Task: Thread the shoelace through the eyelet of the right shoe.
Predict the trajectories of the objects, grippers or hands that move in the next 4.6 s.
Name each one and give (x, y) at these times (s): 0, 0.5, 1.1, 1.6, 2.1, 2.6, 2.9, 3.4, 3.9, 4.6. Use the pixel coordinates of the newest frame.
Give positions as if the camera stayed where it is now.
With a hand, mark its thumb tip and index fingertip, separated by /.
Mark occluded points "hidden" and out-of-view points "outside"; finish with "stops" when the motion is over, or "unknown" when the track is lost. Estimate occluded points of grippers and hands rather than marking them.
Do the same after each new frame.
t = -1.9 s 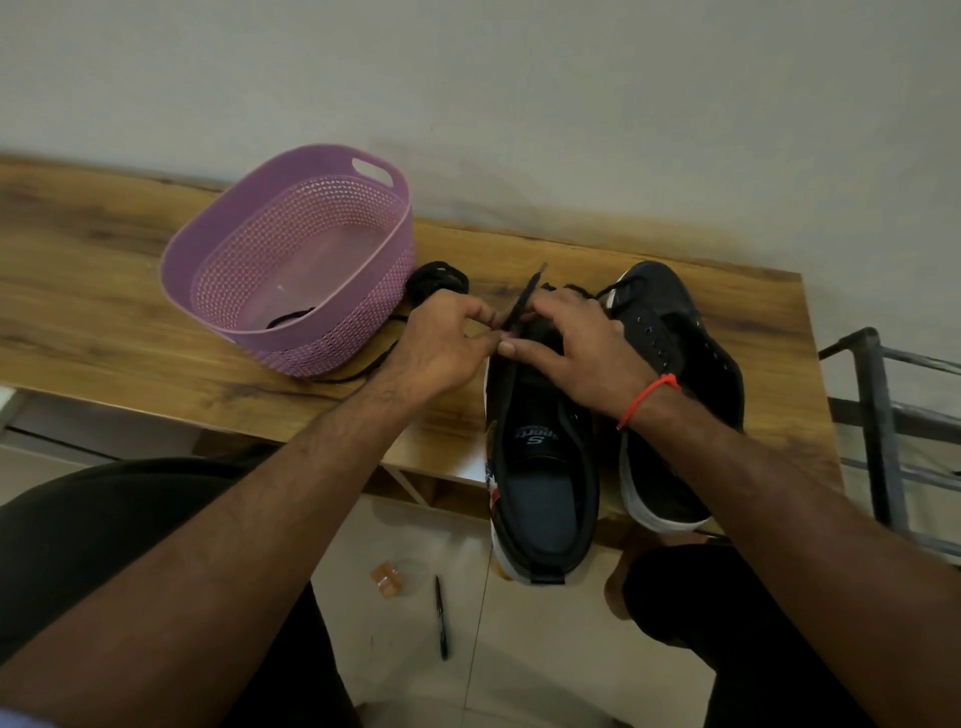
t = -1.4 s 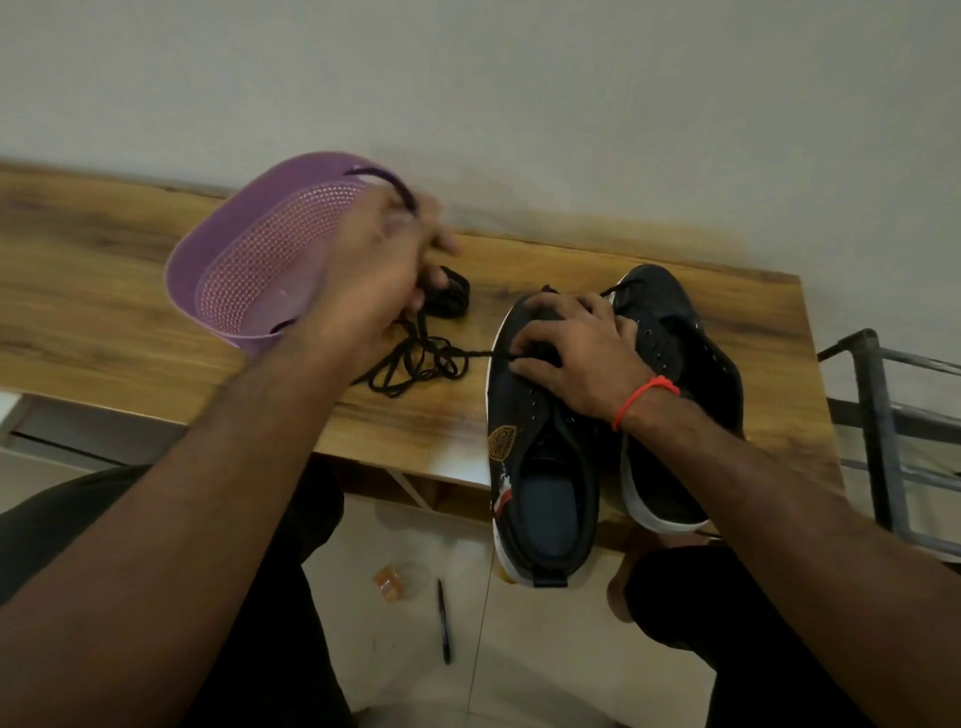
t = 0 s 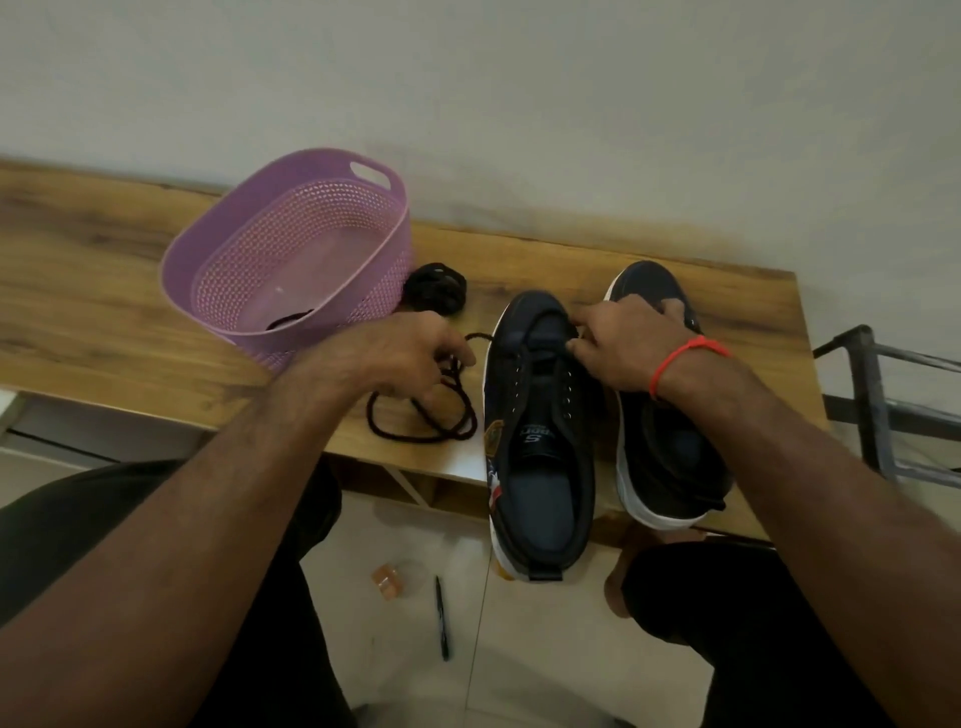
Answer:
black shoelace: (451, 393) (497, 344) (523, 319) (522, 293) (530, 273) (506, 312) (501, 313) (513, 307) (498, 305) (467, 323)
left hand: (437, 394)/(472, 362) (508, 327)/(517, 313) (530, 305)/(539, 299) (512, 272)/(520, 277) (579, 348)/(582, 336) (496, 282)/(462, 245) (507, 281)/(472, 249) (515, 305)/(513, 277) (492, 340)/(497, 340) (466, 309)/(466, 271)
right hand: (567, 334)/(578, 330) (551, 343)/(562, 333) (552, 284)/(557, 301) (656, 199)/(647, 206) (579, 244)/(574, 213) (521, 296)/(553, 299) (531, 294)/(533, 301) (529, 298)/(530, 310) (546, 296)/(540, 298) (482, 286)/(477, 285)

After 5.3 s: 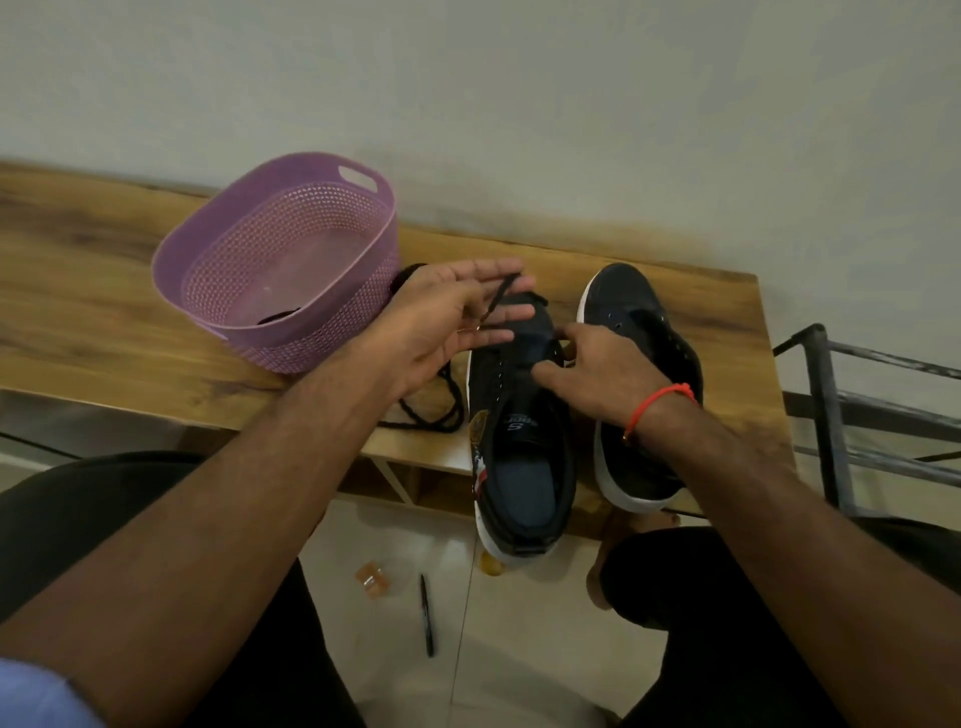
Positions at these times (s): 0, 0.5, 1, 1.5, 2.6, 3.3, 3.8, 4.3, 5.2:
black shoelace: (483, 318) (506, 294) (503, 336) (523, 340) (552, 337) (543, 350) (547, 343) (552, 337) (562, 322)
left hand: (482, 313)/(519, 273) (504, 291)/(514, 273) (521, 350)/(518, 340) (527, 351)/(526, 341) (510, 376)/(474, 273) (509, 370)/(449, 277) (506, 374)/(458, 280) (516, 361)/(470, 285) (486, 357)/(484, 322)
right hand: (530, 360)/(536, 343) (555, 351)/(544, 333) (556, 354)/(540, 338) (549, 346)/(528, 345) (576, 341)/(576, 309) (548, 349)/(552, 339) (560, 331)/(567, 335) (552, 337)/(557, 335) (578, 283)/(555, 285)

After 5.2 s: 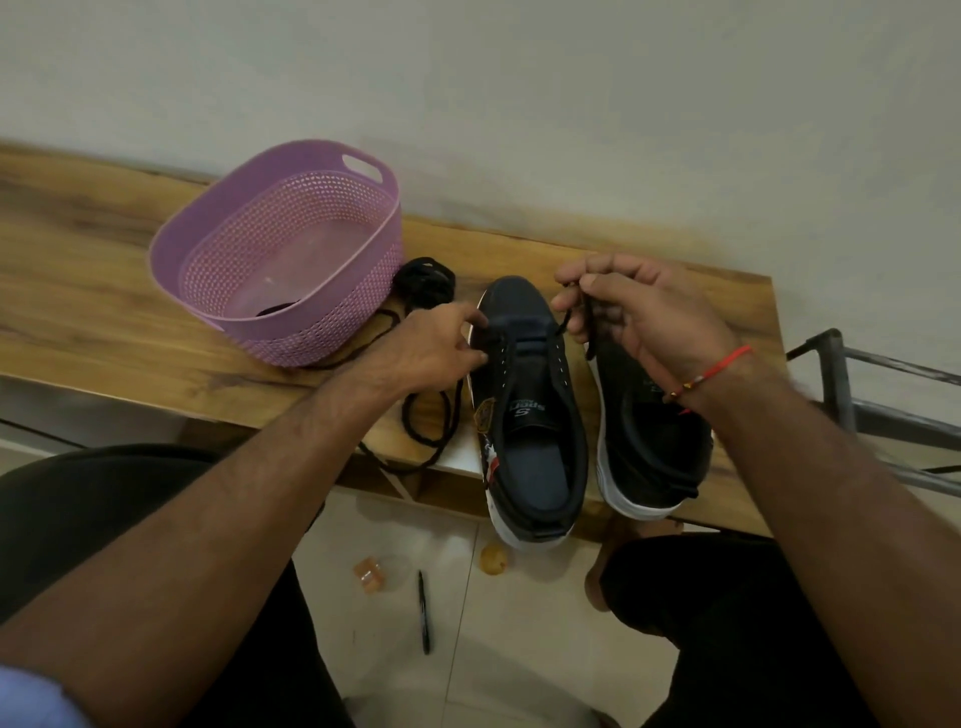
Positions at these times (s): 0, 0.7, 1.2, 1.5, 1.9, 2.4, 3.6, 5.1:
black shoelace: (568, 321) (570, 323) (575, 313) (555, 331) (528, 337) (592, 281) hidden hidden
left hand: (489, 355)/(488, 318) (539, 359)/(514, 298) (521, 318)/(503, 301) (487, 339)/(466, 343) (481, 315)/(494, 303) (541, 78)/(576, 173) unknown
right hand: (586, 281)/(562, 282) (573, 326)/(580, 336) (604, 303)/(609, 259) (564, 331)/(558, 325) (551, 303)/(544, 316) (645, 131)/(601, 180) unknown

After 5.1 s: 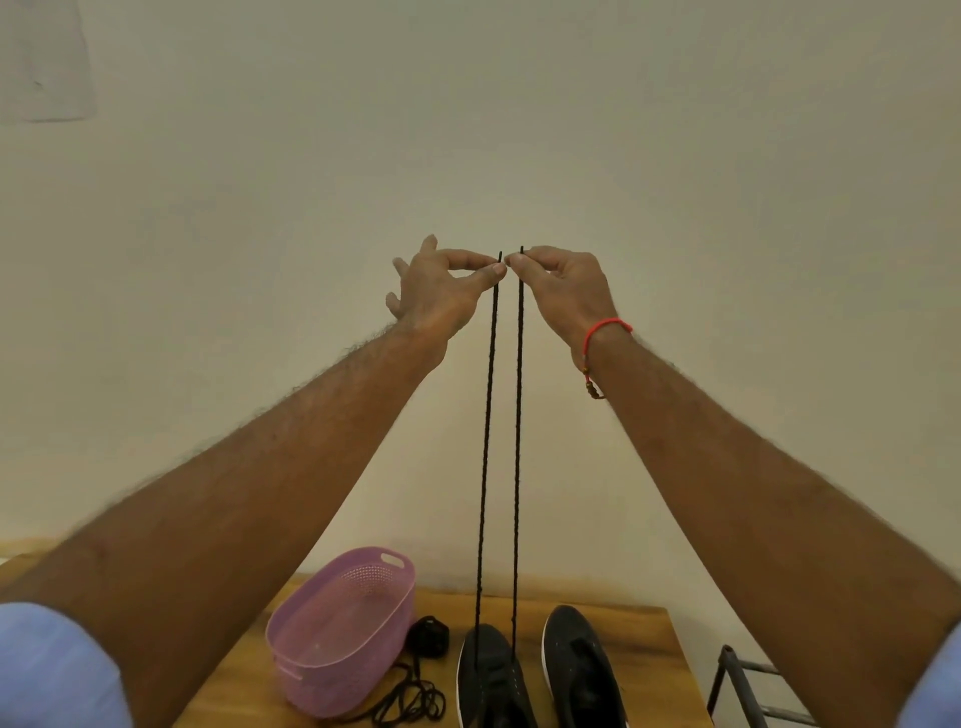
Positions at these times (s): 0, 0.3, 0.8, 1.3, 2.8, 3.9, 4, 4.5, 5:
black sneaker with white sole: (494, 687) (494, 687) (494, 687) (494, 687) (494, 707) (495, 708) (496, 712) (497, 720) (498, 722)
black shoelace: (517, 458) (517, 458) (539, 574) (510, 656) (462, 693) (460, 695) (460, 703) (456, 691) (462, 629)
left hand: (507, 264)/(501, 263) (505, 262)/(500, 264) (464, 496)/(462, 499) (447, 665)/(443, 665) (468, 673)/(473, 676) (470, 662)/(471, 651) (467, 688)/(464, 686) (471, 642)/(457, 642) (425, 566)/(438, 573)
right hand: (508, 253)/(505, 256) (513, 263)/(509, 263) (521, 452)/(526, 448) (513, 609)/(510, 611) (480, 676)/(480, 652) (468, 657)/(466, 649) (472, 672)/(465, 665) (480, 678)/(479, 671) (478, 689)/(471, 658)

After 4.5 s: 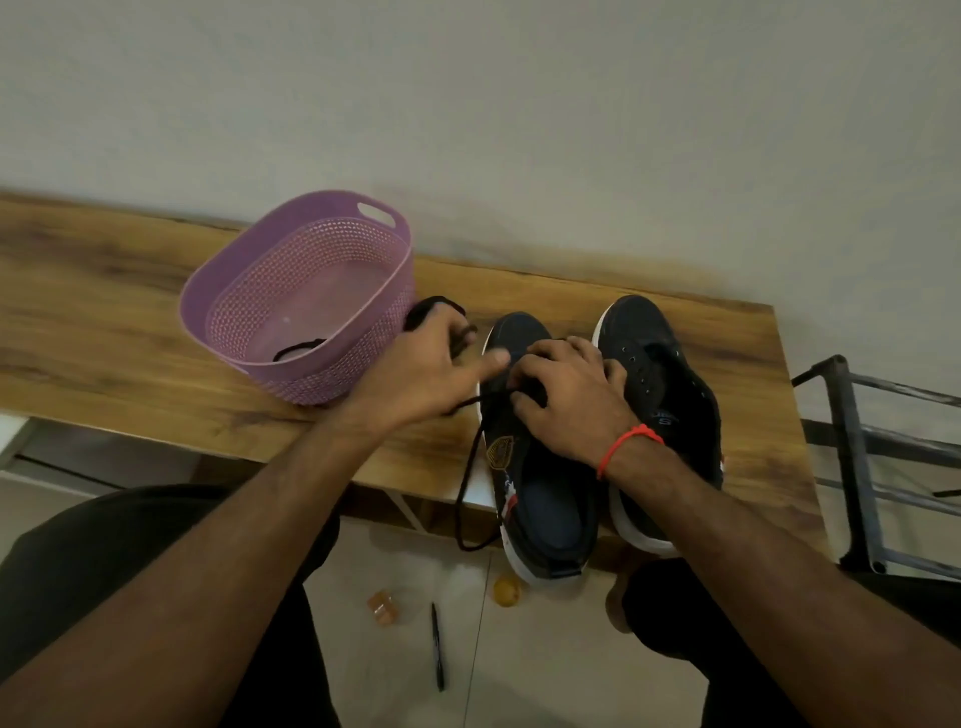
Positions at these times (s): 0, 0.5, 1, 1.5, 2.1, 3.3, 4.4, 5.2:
black shoelace: (476, 405) (489, 341) (461, 434) (454, 479) (462, 471) (456, 420) (462, 392) (475, 364)
left hand: (501, 350)/(479, 343) (418, 229)/(446, 245) (460, 392)/(451, 404) (457, 463)/(463, 431) (479, 419)/(467, 419) (492, 368)/(488, 359) (494, 349)/(504, 342) (490, 328)/(499, 316)
right hand: (511, 390)/(508, 378) (507, 403)/(498, 361) (514, 400)/(509, 349) (517, 402)/(501, 350) (519, 404)/(494, 361) (501, 370)/(484, 343) (511, 353)/(493, 322) (544, 317)/(547, 286)

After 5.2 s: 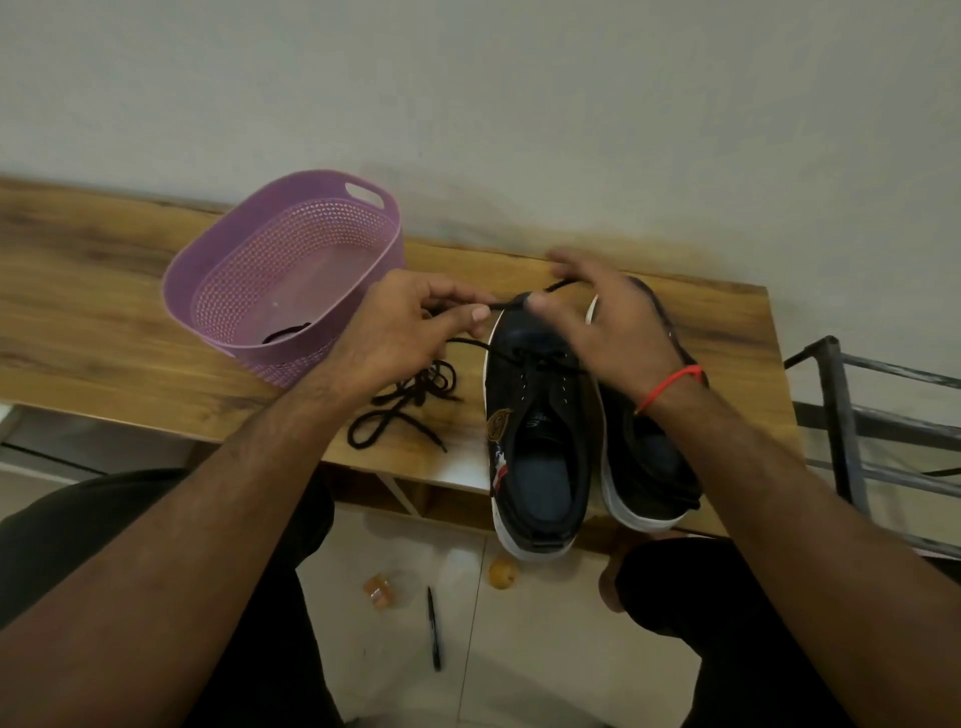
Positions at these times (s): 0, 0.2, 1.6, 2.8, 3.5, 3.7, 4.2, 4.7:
black shoelace: (466, 344) (466, 364) (459, 364) (518, 353) (540, 365) (545, 364) (558, 356) (557, 316)
left hand: (480, 307)/(489, 295) (476, 315)/(483, 306) (392, 250)/(408, 232) (524, 352)/(517, 343) (540, 374)/(532, 362) (537, 371)/(532, 361) (526, 384)/(489, 278) (529, 390)/(472, 273)
right hand: (535, 296)/(538, 264) (558, 276)/(549, 293) (558, 350)/(557, 332) (552, 355)/(555, 339) (551, 361)/(546, 339) (553, 359)/(542, 358) (572, 352)/(564, 323) (578, 353)/(569, 314)

